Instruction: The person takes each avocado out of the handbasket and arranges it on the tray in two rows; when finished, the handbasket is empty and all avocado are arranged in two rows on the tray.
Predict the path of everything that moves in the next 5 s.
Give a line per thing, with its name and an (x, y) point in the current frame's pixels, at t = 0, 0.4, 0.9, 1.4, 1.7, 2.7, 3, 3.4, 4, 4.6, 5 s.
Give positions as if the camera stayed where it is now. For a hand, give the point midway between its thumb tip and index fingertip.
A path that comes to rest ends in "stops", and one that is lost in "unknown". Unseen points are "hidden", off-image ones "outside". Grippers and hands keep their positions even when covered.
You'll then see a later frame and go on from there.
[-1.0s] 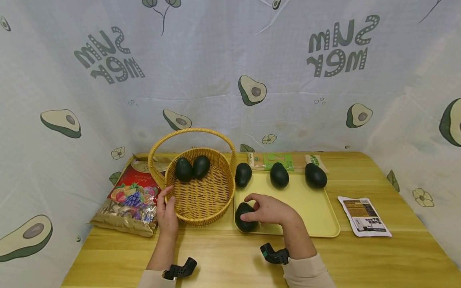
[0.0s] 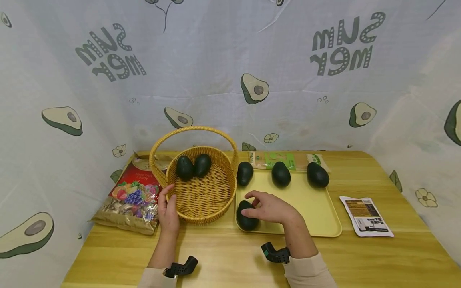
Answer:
dark green avocado: (185, 168) (185, 168) (185, 168) (185, 167) (183, 166) (182, 169) (182, 160) (197, 171) (239, 181) (283, 194) (294, 206)
right hand: (252, 206) (257, 182) (215, 195) (192, 163) (188, 162) (186, 163) (188, 153) (203, 165) (247, 172) (289, 184) (297, 197)

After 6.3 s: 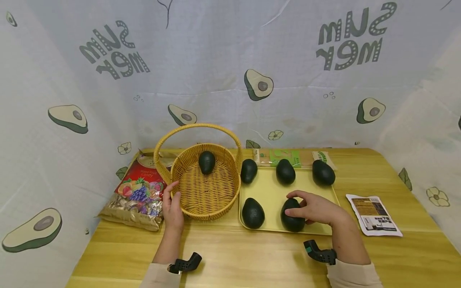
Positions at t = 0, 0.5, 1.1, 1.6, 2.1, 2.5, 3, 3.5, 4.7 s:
dark green avocado: (292, 215) (293, 216) (300, 216) (298, 216) (292, 215) (305, 215) (292, 214) (293, 214) (290, 213)
right hand: (296, 207) (295, 206) (300, 205) (299, 205) (295, 205) (306, 199) (296, 204) (302, 202) (253, 204)

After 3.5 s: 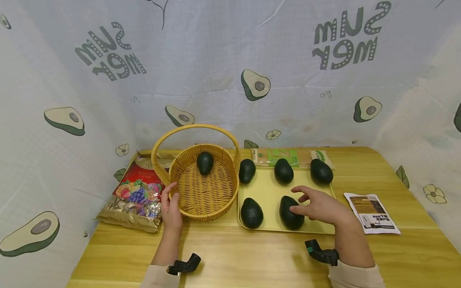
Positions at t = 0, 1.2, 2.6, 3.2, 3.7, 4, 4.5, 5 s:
dark green avocado: (205, 163) (205, 163) (203, 161) (201, 163) (191, 160) (189, 161) (217, 175) (264, 190)
right hand: (300, 201) (251, 204) (206, 155) (205, 160) (194, 156) (192, 157) (219, 171) (267, 179)

